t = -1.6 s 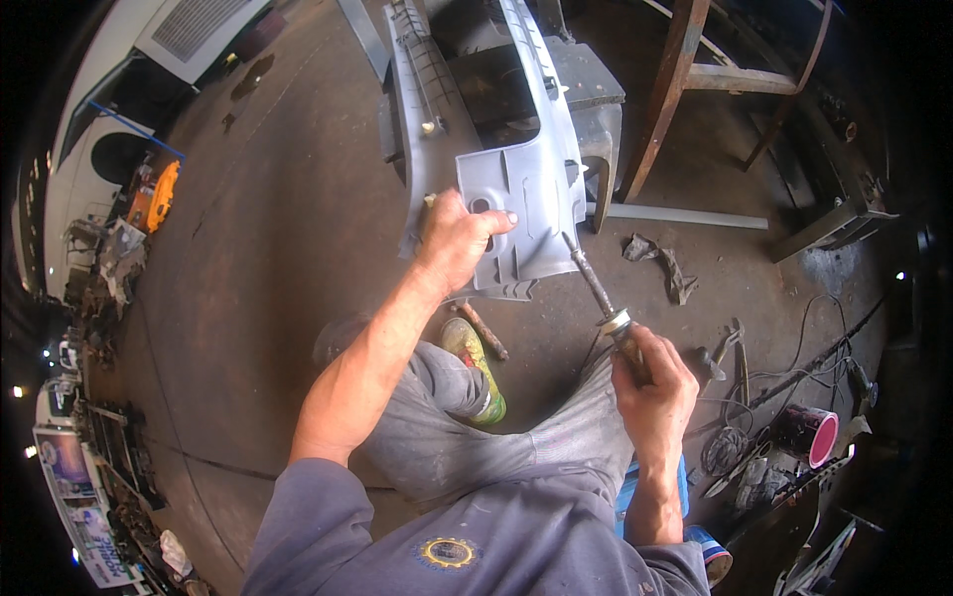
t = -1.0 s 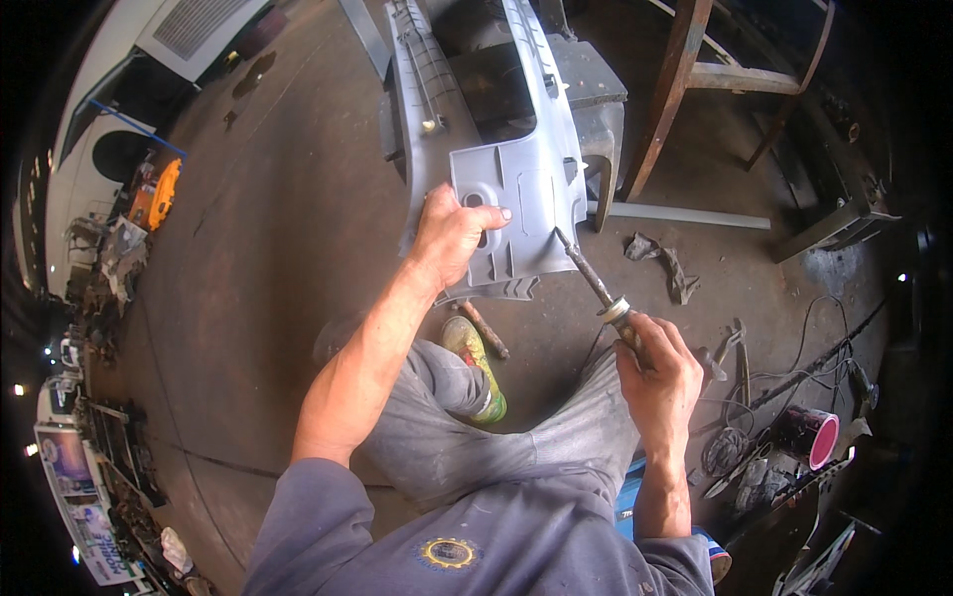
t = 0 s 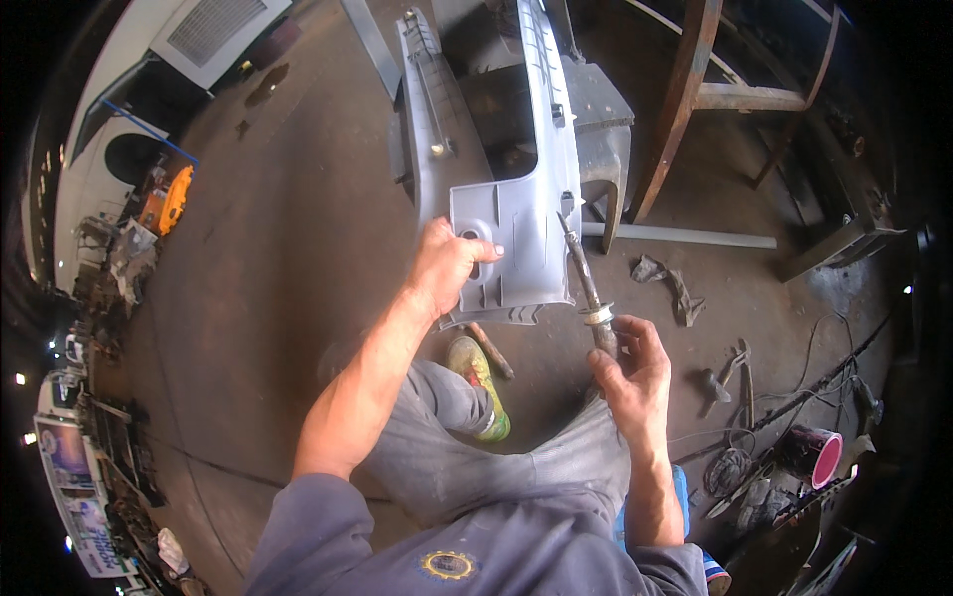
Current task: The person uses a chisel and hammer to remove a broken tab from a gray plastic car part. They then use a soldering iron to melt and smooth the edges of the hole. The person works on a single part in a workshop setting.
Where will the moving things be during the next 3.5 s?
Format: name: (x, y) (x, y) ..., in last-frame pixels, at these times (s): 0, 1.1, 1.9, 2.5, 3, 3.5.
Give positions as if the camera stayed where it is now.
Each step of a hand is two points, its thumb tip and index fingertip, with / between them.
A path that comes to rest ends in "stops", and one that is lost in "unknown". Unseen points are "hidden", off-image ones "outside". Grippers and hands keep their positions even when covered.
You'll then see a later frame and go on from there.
soldering iron: (597, 313) (584, 310) (576, 312) (564, 319) stops
left hand: (496, 248)/(498, 233) (497, 260)/(495, 242) stops
right hand: (595, 351)/(613, 324) (587, 354)/(602, 327) (578, 355)/(592, 328) (562, 370)/(578, 337) stops

